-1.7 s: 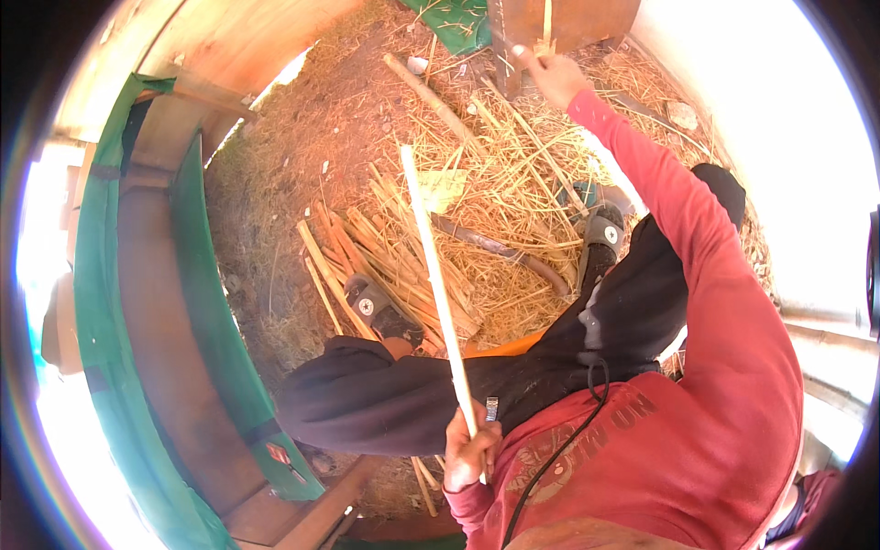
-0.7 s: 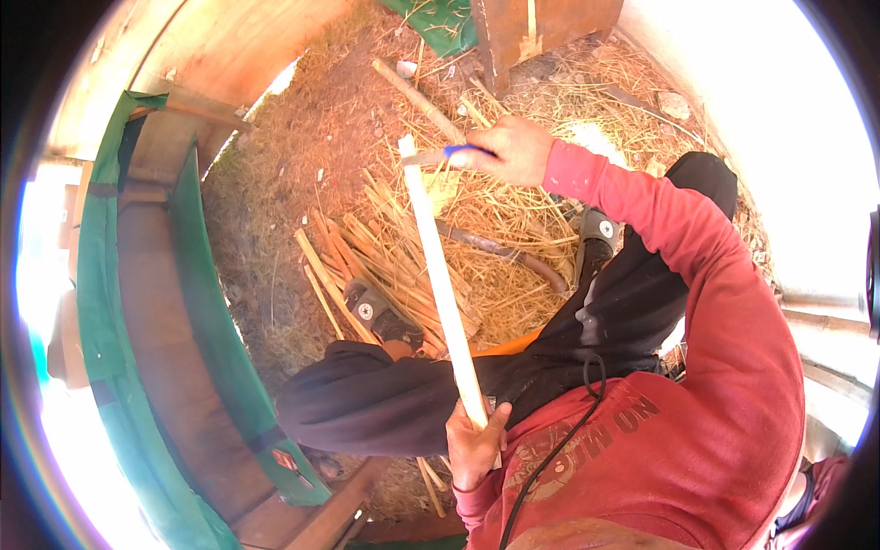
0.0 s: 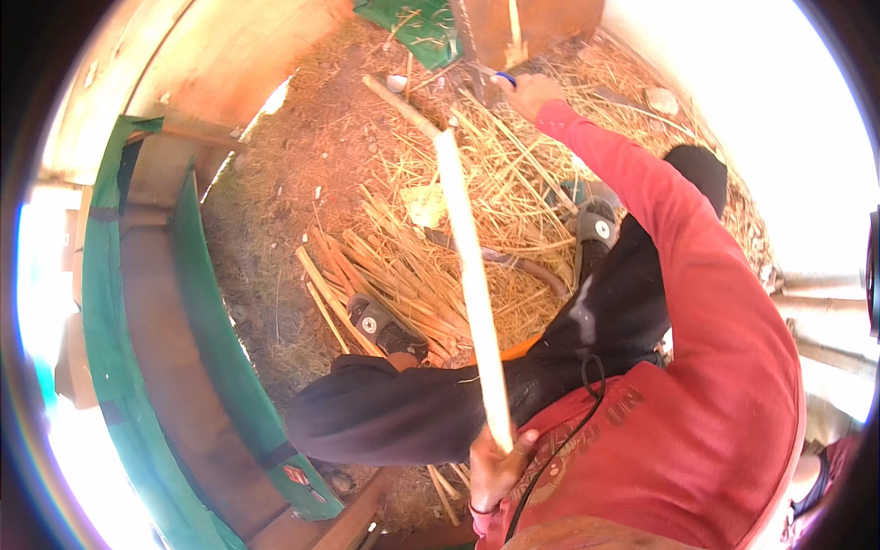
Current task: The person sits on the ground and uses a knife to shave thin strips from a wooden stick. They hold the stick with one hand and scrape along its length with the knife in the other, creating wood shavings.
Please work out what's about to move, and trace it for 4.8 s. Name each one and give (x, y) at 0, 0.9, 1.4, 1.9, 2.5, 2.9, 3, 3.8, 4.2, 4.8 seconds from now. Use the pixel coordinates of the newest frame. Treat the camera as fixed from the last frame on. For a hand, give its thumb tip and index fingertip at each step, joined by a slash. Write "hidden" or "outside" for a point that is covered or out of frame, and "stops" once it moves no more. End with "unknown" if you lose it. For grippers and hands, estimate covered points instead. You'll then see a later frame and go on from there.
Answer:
long pale wooden stick: (477, 294) (477, 286) (448, 306) (426, 323) (437, 296) (469, 278) (470, 295) (445, 301) (447, 306) (485, 300)
blue-handled knife: (499, 74) (469, 100) (435, 175) (470, 86) (442, 237) (471, 94) (485, 58) (445, 137) (434, 169) (470, 82)
left hand: (524, 420)/(506, 429) (533, 429)/(514, 436) (512, 424)/(490, 430) (500, 421)/(483, 429) (480, 394)/(492, 390) (499, 410)/(510, 413) (497, 415)/(508, 414) (518, 423)/(501, 423) (502, 429)/(486, 425) (528, 435)/(514, 439)
right hand: (483, 83)/(511, 101) (472, 102)/(502, 114) (444, 183)/(466, 182) (468, 92)/(496, 110) (453, 248)/(467, 226) (457, 114)/(487, 131) (469, 72)/(501, 100) (453, 137)/(481, 147) (440, 172)/(469, 184) (465, 93)/(497, 120)

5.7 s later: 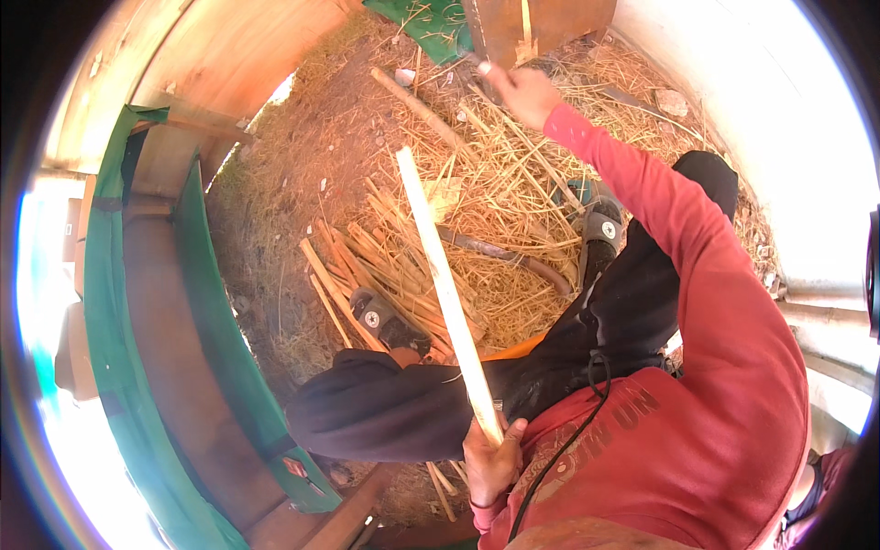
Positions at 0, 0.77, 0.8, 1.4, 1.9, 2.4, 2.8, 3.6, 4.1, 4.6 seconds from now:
long pale wooden stick: (451, 305) (478, 281) (458, 294) (448, 309) (435, 325) (454, 300) (457, 317) (468, 309) (458, 312) (463, 315)
blue-handled knife: (483, 63) (540, 45) (542, 35) (438, 202) (527, 62) (446, 187) (522, 44) (529, 69) (447, 208) (449, 200)
left hand: (523, 419)/(508, 428) (516, 436)/(500, 439) (511, 438)/(496, 440) (501, 441)/(493, 434) (494, 443)/(488, 440) (518, 421)/(504, 436) (519, 437)/(505, 447) (528, 445)/(513, 454) stops
right hand: (475, 78)/(498, 106) (517, 56)/(536, 81) (518, 50)/(540, 75) (449, 214)/(478, 204) (506, 68)/(532, 96) (456, 201)/(475, 188) (506, 57)/(525, 81) (503, 74)/(535, 99) (460, 214)/(475, 209) (460, 218)/(488, 205)

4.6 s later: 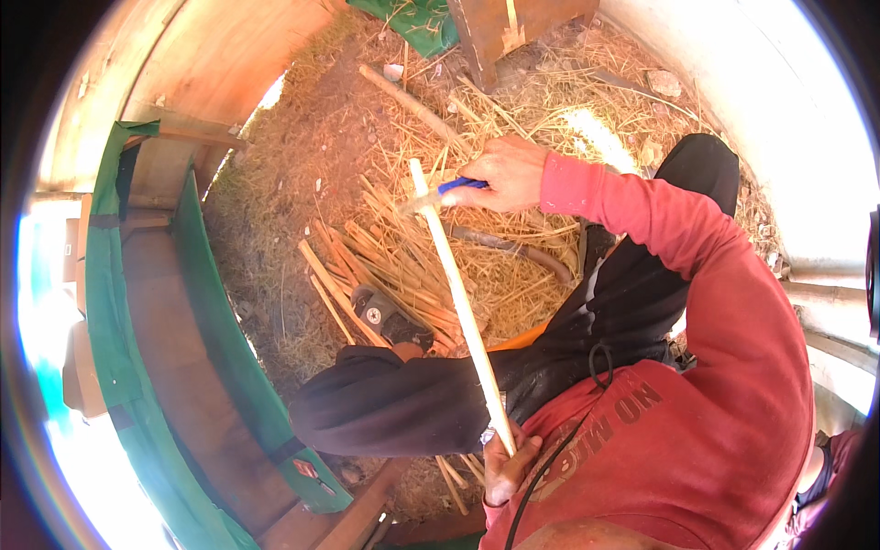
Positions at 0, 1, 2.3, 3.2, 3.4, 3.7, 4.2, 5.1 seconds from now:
long pale wooden stick: (462, 307) (469, 301) (460, 310) (468, 303) (463, 304) (472, 291) (455, 306) (469, 303)
blue-handled knife: (441, 191) (447, 144) (455, 103) (450, 153) (450, 219) (465, 101) (448, 239) (444, 169)
left hand: (536, 439)/(517, 446) (539, 435)/(522, 444) (528, 452)/(513, 441) (532, 452)/(518, 445) (531, 455)/(518, 447) (534, 442)/(525, 439) (534, 417)/(519, 428) (540, 422)/(521, 432)
right hand: (453, 209)/(481, 194) (451, 158)/(487, 165) (455, 112)/(490, 132) (449, 157)/(492, 165) (459, 224)/(493, 210) (459, 113)/(498, 127) (465, 250)/(476, 231) (453, 188)/(479, 178)

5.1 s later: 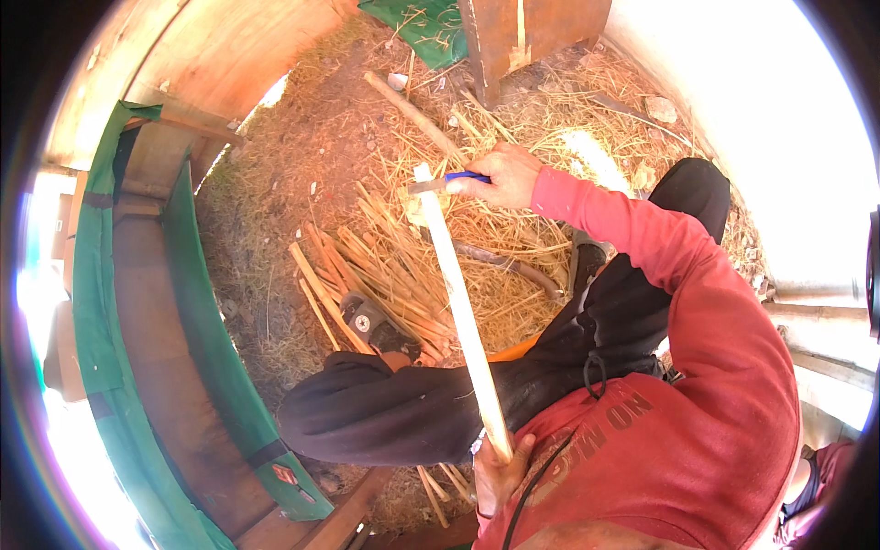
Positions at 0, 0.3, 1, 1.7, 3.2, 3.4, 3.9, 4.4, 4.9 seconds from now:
long pale wooden stick: (463, 313) (459, 304) (470, 312) (463, 309) (457, 313) (448, 315) (408, 343) (461, 281) (416, 299)
blue-handled knife: (448, 180) (492, 109) (456, 168) (442, 242) (445, 219) (448, 242) (438, 223) (458, 175) (447, 285)
left hand: (532, 433)/(512, 443) (529, 435)/(512, 444) (536, 441)/(519, 449) (530, 456)/(517, 434) (525, 429)/(508, 431) (521, 433)/(508, 433) (486, 413)/(476, 419) (536, 415)/(510, 419) (494, 370)/(478, 376)
right hand: (456, 199)/(481, 191) (477, 121)/(504, 140) (458, 159)/(484, 175) (456, 251)/(479, 235) (456, 224)/(469, 219) (457, 246)/(476, 234) (449, 235)/(468, 232) (455, 193)/(487, 194) (461, 292)/(463, 271)

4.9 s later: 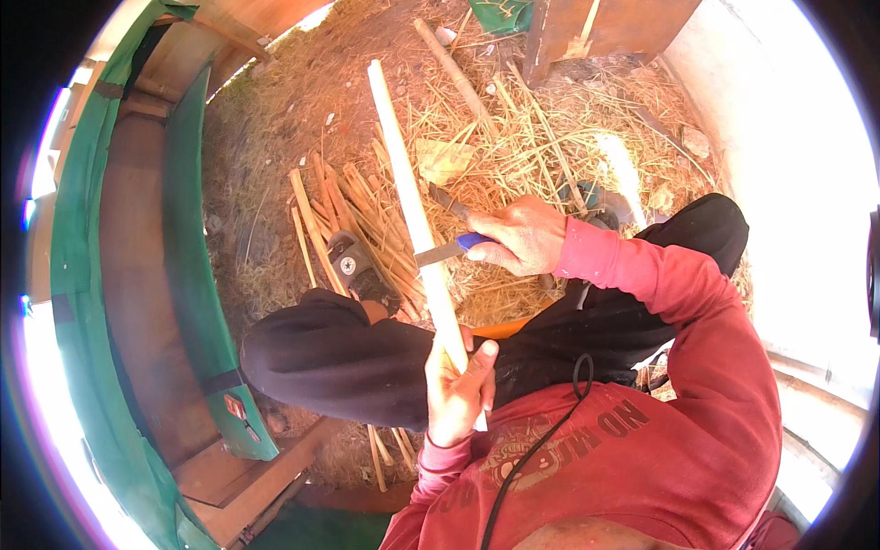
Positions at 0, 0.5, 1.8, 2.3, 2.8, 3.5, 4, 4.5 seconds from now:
long pale wooden stick: (425, 250) (428, 259) (415, 262) (420, 246) (431, 259) (433, 265) (408, 220) (419, 218)
blue-handled knife: (459, 245) (450, 221) (444, 245) (486, 121) (448, 244) (520, 82) (482, 194) (479, 239)
left hand: (489, 344)/(470, 347) (501, 352)/(481, 354) (486, 362)/(464, 360) (481, 360)/(461, 359) (475, 373)/(468, 359) (477, 382)/(466, 368) (493, 336)/(469, 345) (498, 337)/(479, 347)
right hand: (472, 256)/(479, 235) (459, 219)/(477, 201) (457, 260)/(478, 233) (489, 134)/(498, 133) (463, 257)/(481, 234) (516, 95)/(528, 98) (483, 211)/(496, 192) (482, 259)/(494, 229)

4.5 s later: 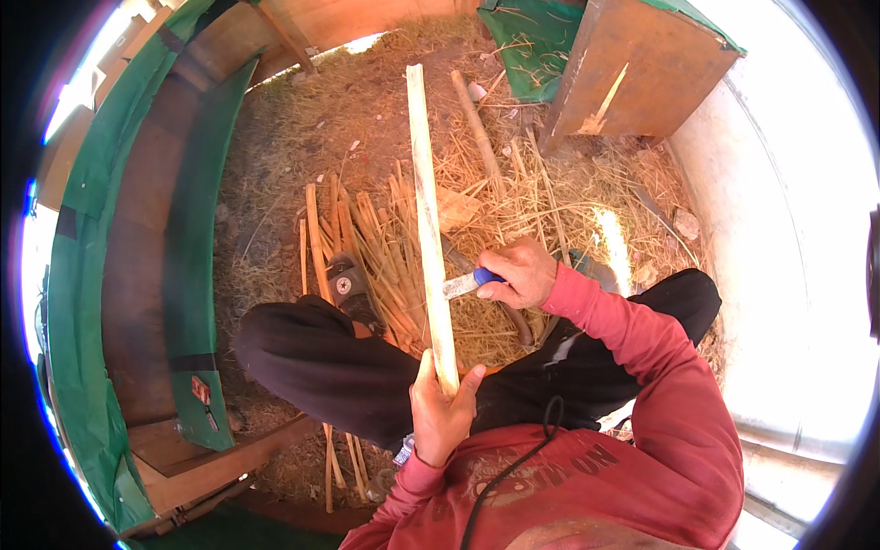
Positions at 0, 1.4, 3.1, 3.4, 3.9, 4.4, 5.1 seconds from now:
long pale wooden stick: (430, 249) (454, 279) (445, 304) (439, 306) (458, 316) (427, 315) (436, 272)
blue-handled knife: (477, 278) (485, 254) (465, 269) (509, 186) (487, 211) (530, 168) (469, 299)
left hand: (479, 366)/(460, 372) (480, 392)/(457, 387) (461, 426)/(453, 410) (456, 425)/(447, 412) (466, 437)/(456, 431) (455, 424)/(438, 426) (472, 387)/(454, 394)
right hand: (477, 296)/(491, 272) (486, 266)/(498, 255) (473, 272)/(493, 262) (502, 195)/(510, 208) (488, 226)/(502, 225) (524, 169)/(527, 181) (475, 315)/(485, 292)

